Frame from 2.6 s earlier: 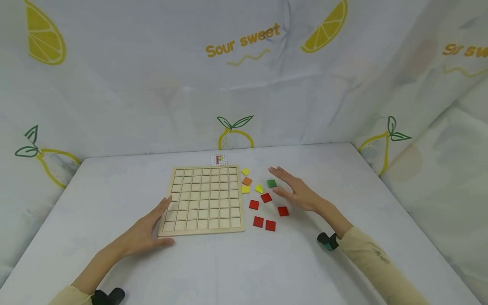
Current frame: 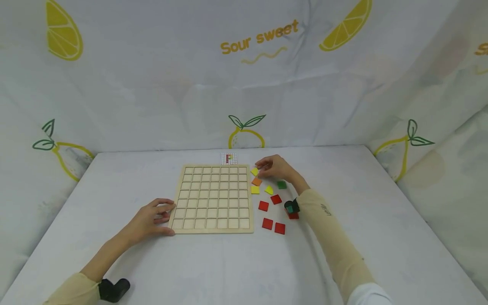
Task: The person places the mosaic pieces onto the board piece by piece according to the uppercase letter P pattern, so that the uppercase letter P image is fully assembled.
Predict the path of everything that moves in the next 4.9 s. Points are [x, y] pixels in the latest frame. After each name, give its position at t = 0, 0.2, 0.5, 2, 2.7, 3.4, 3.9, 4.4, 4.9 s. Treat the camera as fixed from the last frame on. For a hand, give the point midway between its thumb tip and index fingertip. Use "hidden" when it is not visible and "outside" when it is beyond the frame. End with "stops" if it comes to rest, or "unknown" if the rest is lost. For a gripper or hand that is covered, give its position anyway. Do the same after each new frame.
yellow mosaic tile with cut corner: [255, 171] [255, 171] [254, 171] [247, 171] [231, 175] [226, 176] stops
right hand: [262, 170] [261, 171] [259, 171] [253, 172] [236, 175] [232, 175] [231, 178] [230, 178] [248, 169]

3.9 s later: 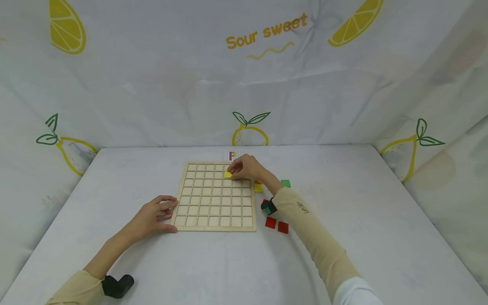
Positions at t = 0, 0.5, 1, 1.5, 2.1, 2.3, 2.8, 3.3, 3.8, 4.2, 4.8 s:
orange square mosaic tile: [260, 180] [260, 180] [260, 180] [260, 180] [260, 180] [260, 180] [258, 177] [261, 175] [254, 171] [244, 172] [230, 172]
right hand: [234, 176] [234, 176] [252, 167] [273, 168] [267, 173] [267, 172] [266, 177] [268, 176] [262, 171] [252, 172] [238, 173]

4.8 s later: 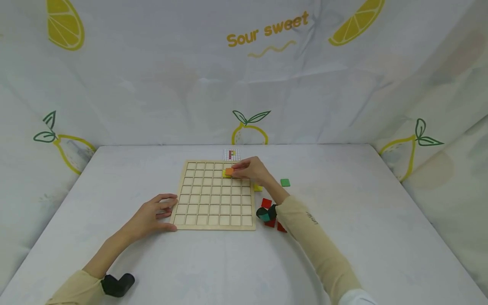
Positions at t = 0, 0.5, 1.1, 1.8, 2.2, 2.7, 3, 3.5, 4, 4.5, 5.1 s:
orange square mosaic tile: [230, 171] [222, 172] [217, 173] stops
red square mosaic tile: [295, 212] [295, 212] [295, 212] [295, 212] [295, 212] [295, 212] [295, 212] [295, 211] [295, 204] [294, 198] [263, 184]
right hand: [237, 172] [230, 172] [225, 172] [260, 169] [284, 180] [302, 203] [304, 210] [305, 212] [305, 204] [304, 197] [272, 184]

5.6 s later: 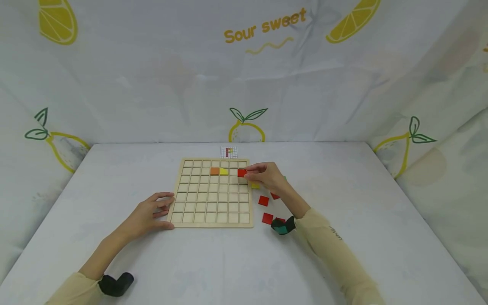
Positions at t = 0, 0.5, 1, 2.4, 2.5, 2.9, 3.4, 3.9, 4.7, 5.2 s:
red square mosaic tile: [242, 173] [234, 171] [223, 169] [205, 170] stops
right hand: [251, 173] [241, 170] [230, 169] [213, 169] [213, 168] [222, 164] [263, 170] [296, 189] [292, 220] [286, 224]

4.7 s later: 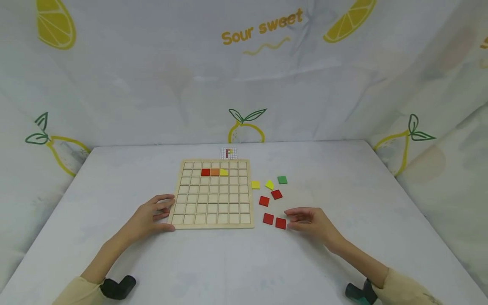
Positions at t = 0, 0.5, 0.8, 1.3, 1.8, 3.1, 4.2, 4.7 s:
red square mosaic tile: [281, 223] [281, 223] [280, 221] [284, 217] [281, 210] [225, 181] [207, 181] [205, 180]
right hand: [292, 219] [287, 224] [286, 221] [290, 219] [288, 211] [231, 181] [214, 179] [212, 181]

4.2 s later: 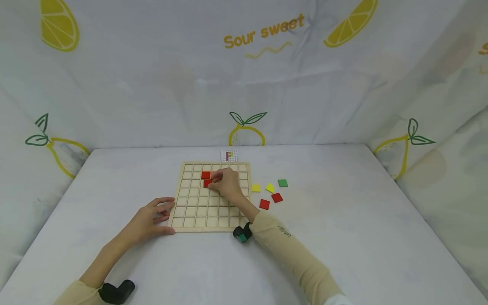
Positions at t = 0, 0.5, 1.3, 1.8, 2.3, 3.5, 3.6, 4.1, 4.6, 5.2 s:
right hand: [214, 182] [212, 184] [213, 181] [241, 176] [268, 186] [281, 224] [280, 224] [275, 223] [278, 223] [272, 215]

